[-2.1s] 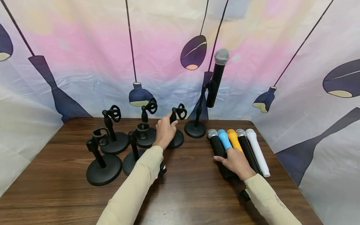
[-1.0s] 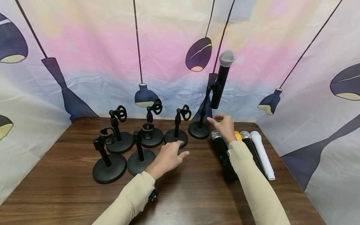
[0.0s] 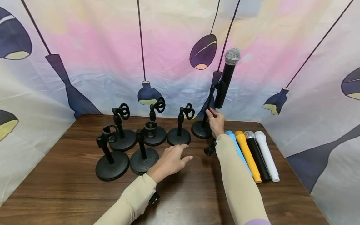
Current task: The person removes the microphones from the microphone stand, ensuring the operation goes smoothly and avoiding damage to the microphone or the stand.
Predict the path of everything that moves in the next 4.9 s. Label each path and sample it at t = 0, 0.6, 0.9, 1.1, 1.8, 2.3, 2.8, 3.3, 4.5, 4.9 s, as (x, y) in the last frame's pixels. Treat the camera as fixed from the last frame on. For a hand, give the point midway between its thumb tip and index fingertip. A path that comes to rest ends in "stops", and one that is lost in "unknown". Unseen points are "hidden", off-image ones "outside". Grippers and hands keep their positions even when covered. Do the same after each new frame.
black microphone with silver mesh head: (226, 78) (227, 80) (227, 82) (227, 83) (230, 87) (230, 92) (228, 95) (222, 99) (201, 101) (199, 101)
tall black microphone stand with round base: (206, 113) (206, 115) (206, 116) (206, 117) (207, 123) (206, 128) (204, 131) (199, 135) (182, 142) (180, 141)
left hand: (187, 151) (186, 152) (186, 153) (185, 153) (183, 154) (182, 152) (183, 149) (183, 142) (186, 111) (184, 112)
right hand: (204, 109) (204, 111) (203, 113) (204, 115) (205, 120) (204, 125) (201, 130) (196, 134) (178, 140) (176, 141)

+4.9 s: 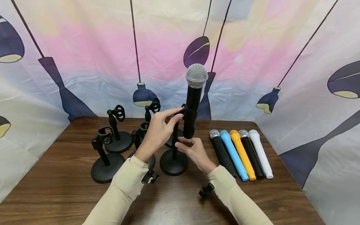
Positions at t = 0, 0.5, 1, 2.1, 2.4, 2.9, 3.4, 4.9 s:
black microphone with silver mesh head: (193, 101) (193, 102) (193, 102) (195, 97) (194, 97) (195, 95) (194, 91) (198, 81)
right hand: (171, 141) (189, 117) (186, 105) (189, 99) (188, 101) (188, 102) (188, 101) (189, 96)

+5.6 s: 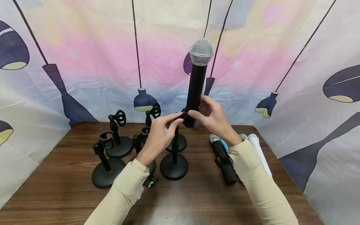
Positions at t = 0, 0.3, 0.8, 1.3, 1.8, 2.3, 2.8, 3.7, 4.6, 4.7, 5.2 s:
black microphone with silver mesh head: (196, 84) (198, 81) (210, 73) (229, 63) (219, 90) (212, 116) (207, 133) (204, 150) (204, 152) stops
left hand: (178, 116) (178, 116) (179, 116) (179, 116) (172, 123) (171, 138) (172, 145) (173, 148) (175, 150) (175, 150) (175, 153)
right hand: (186, 104) (188, 101) (195, 92) (205, 83) (207, 104) (203, 127) (201, 144) (201, 160) (202, 161) (203, 160) (197, 146)

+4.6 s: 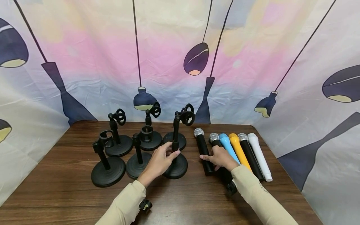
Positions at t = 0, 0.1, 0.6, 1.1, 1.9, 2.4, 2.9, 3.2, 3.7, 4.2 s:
black microphone with silver mesh head: (204, 151) (203, 151) (201, 152) (195, 153) stops
right hand: (202, 160) (202, 159) (197, 145) (180, 144) (167, 144) stops

